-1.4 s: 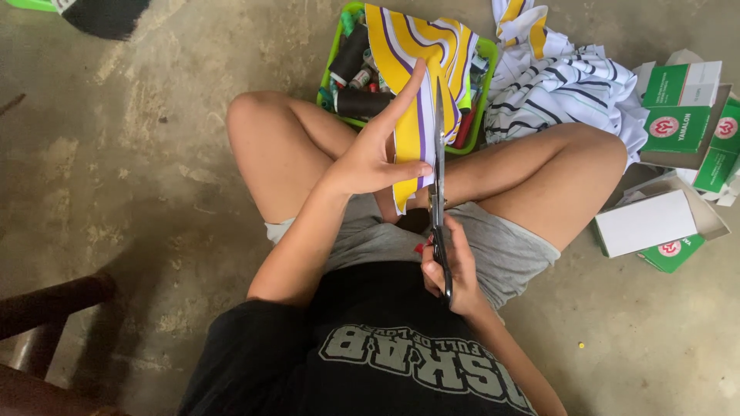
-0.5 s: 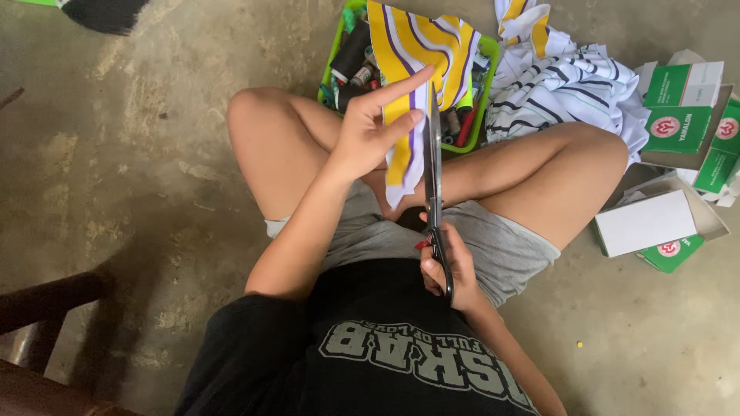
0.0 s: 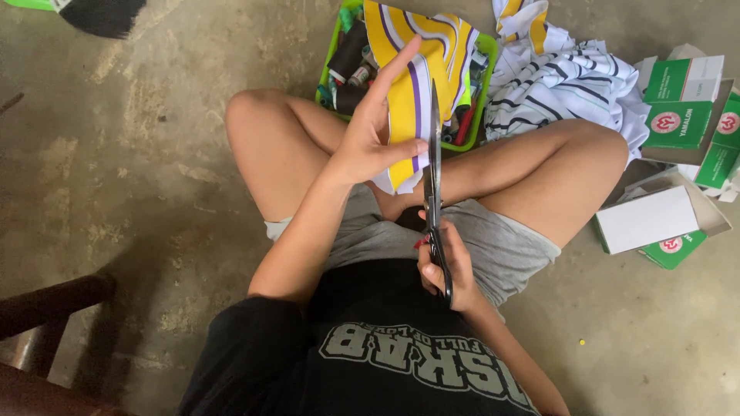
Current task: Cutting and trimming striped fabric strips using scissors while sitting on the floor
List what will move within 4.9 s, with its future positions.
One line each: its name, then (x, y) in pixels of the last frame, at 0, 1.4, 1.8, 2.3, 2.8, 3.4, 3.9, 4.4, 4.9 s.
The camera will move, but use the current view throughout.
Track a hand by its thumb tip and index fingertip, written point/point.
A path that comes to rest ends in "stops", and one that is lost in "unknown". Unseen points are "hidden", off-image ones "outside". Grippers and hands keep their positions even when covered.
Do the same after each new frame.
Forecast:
left hand: (434, 140)/(415, 46) (435, 167)/(418, 57) (438, 167)/(419, 59) (438, 168)/(417, 60) (428, 152)/(425, 81) (431, 137)/(416, 50) (438, 151)/(416, 51) (433, 151)/(410, 55) (430, 164)/(414, 77)

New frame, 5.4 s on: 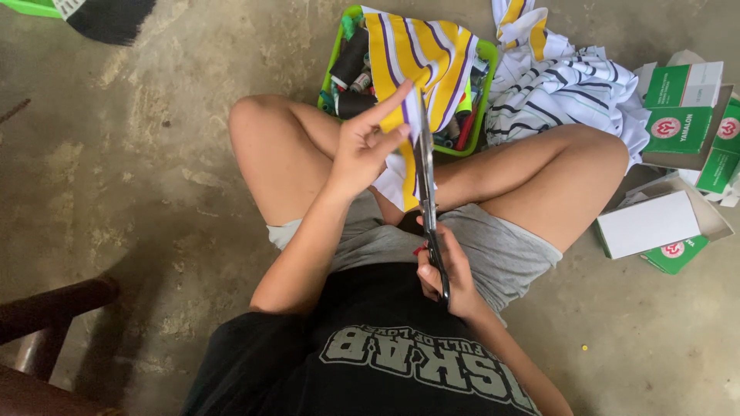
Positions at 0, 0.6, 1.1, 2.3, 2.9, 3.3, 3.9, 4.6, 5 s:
left hand: (406, 129)/(405, 87) (418, 149)/(382, 57) (418, 149)/(377, 53) (424, 164)/(384, 59) (421, 171)/(385, 63) (418, 169)/(391, 68) (416, 129)/(399, 60) (420, 146)/(398, 51) (390, 112)/(389, 115)
right hand: (420, 267)/(420, 220) (424, 270)/(420, 222) (423, 273)/(416, 227) (422, 272)/(416, 226) (422, 272)/(419, 228) (420, 275)/(419, 226) (429, 278)/(425, 228) (439, 282)/(433, 216) (444, 274)/(434, 219)

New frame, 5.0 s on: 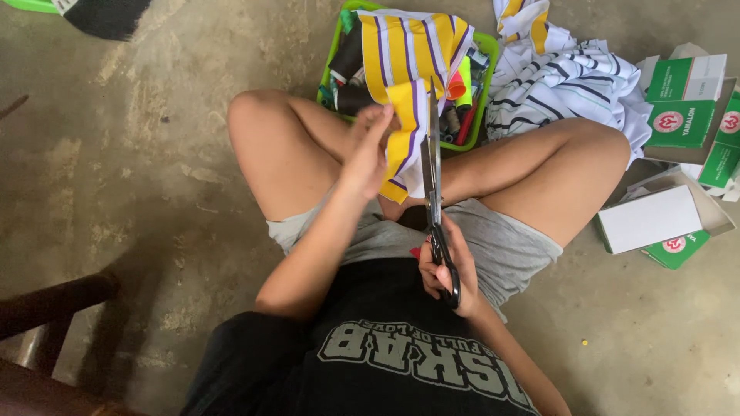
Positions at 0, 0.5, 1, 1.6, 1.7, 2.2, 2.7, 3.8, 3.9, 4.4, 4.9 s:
black-handled scissors: (434, 199) (426, 200) (423, 199) (425, 204) (424, 204) (418, 206) (427, 204) (440, 193) stops
left hand: (389, 106)/(388, 109) (406, 110)/(404, 111) (402, 113)/(392, 93) (377, 116)/(399, 86) (385, 105)/(401, 92) (375, 100)/(395, 87) (388, 83)/(388, 50) (433, 136)/(417, 43) (432, 141)/(416, 42) (431, 157)/(422, 57) (433, 161)/(426, 55)
right hand: (442, 269)/(433, 215) (438, 266)/(430, 215) (436, 264)/(424, 214) (441, 262)/(430, 217) (439, 262)/(428, 218) (435, 265)/(423, 221) (449, 280)/(431, 222) (445, 279)/(442, 209) (443, 282)/(442, 210) (432, 282)/(441, 215) (432, 281)/(443, 215)

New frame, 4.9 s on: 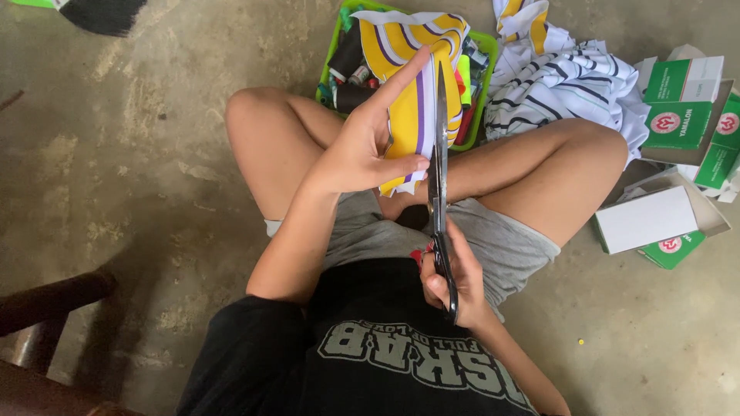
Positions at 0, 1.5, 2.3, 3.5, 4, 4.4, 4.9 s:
yellow, white and purple striped fabric: (419, 99) (420, 102) (416, 103) (425, 113) (424, 117) (416, 118) (426, 116)
left hand: (433, 160)/(426, 53) (440, 147)/(430, 44) (430, 138)/(429, 58) (442, 148)/(431, 35) (442, 153)/(432, 38) (430, 112)/(438, 65) (446, 150)/(435, 34)
right hand: (431, 280)/(442, 214) (431, 277)/(443, 215) (425, 268)/(442, 212) (431, 274)/(443, 215) (425, 264)/(442, 210) (425, 271)/(439, 214) (428, 273)/(442, 213)

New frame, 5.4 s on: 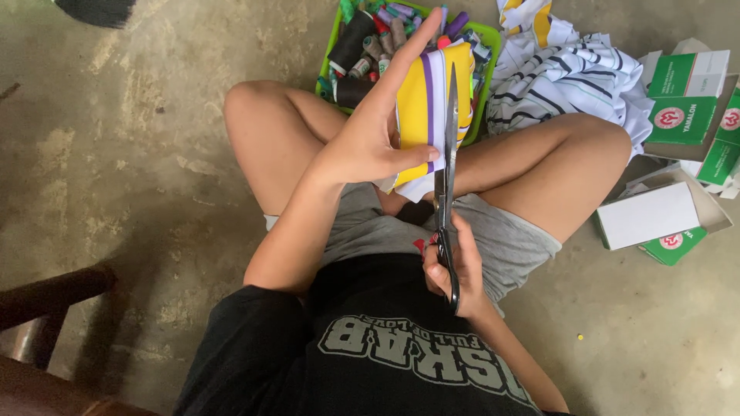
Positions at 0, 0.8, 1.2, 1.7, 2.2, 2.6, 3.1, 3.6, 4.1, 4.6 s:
yellow, white and purple striped fabric: (430, 113) (420, 117) (431, 110) (430, 113) (427, 118) (416, 120) (425, 118) (429, 121) (425, 123) (424, 124)
left hand: (451, 147)/(435, 20) (438, 91)/(460, 50) (449, 132)/(452, 24) (451, 147)/(440, 18) (441, 147)/(435, 21) (427, 101)/(444, 60) (442, 147)/(444, 32) (451, 155)/(440, 29) (441, 158)/(435, 33) (443, 164)/(429, 36)
right hand: (431, 268)/(445, 213) (428, 265)/(439, 221) (430, 269)/(447, 215) (429, 264)/(442, 211) (426, 253)/(435, 205) (424, 256)/(428, 209) (428, 267)/(432, 208) (425, 261)/(432, 207) (427, 268)/(429, 210) (420, 261)/(430, 209)

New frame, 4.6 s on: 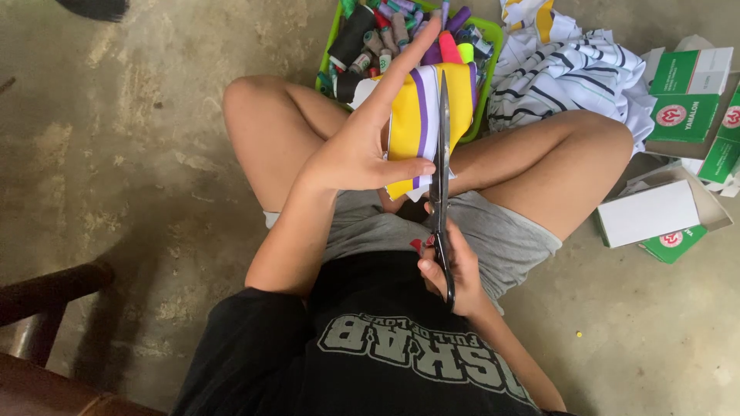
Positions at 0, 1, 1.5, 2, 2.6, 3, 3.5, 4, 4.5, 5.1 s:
yellow, white and purple striped fabric: (425, 122) (416, 116) (423, 114) (425, 117) (411, 116) (420, 118) (423, 121) stops
left hand: (444, 163)/(432, 33) (437, 136)/(435, 32) (441, 147)/(432, 20) (445, 157)/(431, 25) (427, 111)/(445, 61) (430, 139)/(431, 23) (442, 154)/(430, 25) (446, 157)/(431, 29) (441, 162)/(421, 28) (443, 165)/(423, 29)
right hand: (420, 259)/(431, 207) (424, 270)/(429, 206) (425, 266)/(428, 206) (419, 256)/(428, 206) (422, 265)/(426, 211) (426, 272)/(427, 209) (425, 271)/(426, 208) (422, 277)/(425, 207) (424, 276)/(425, 209) (419, 271)/(424, 212)

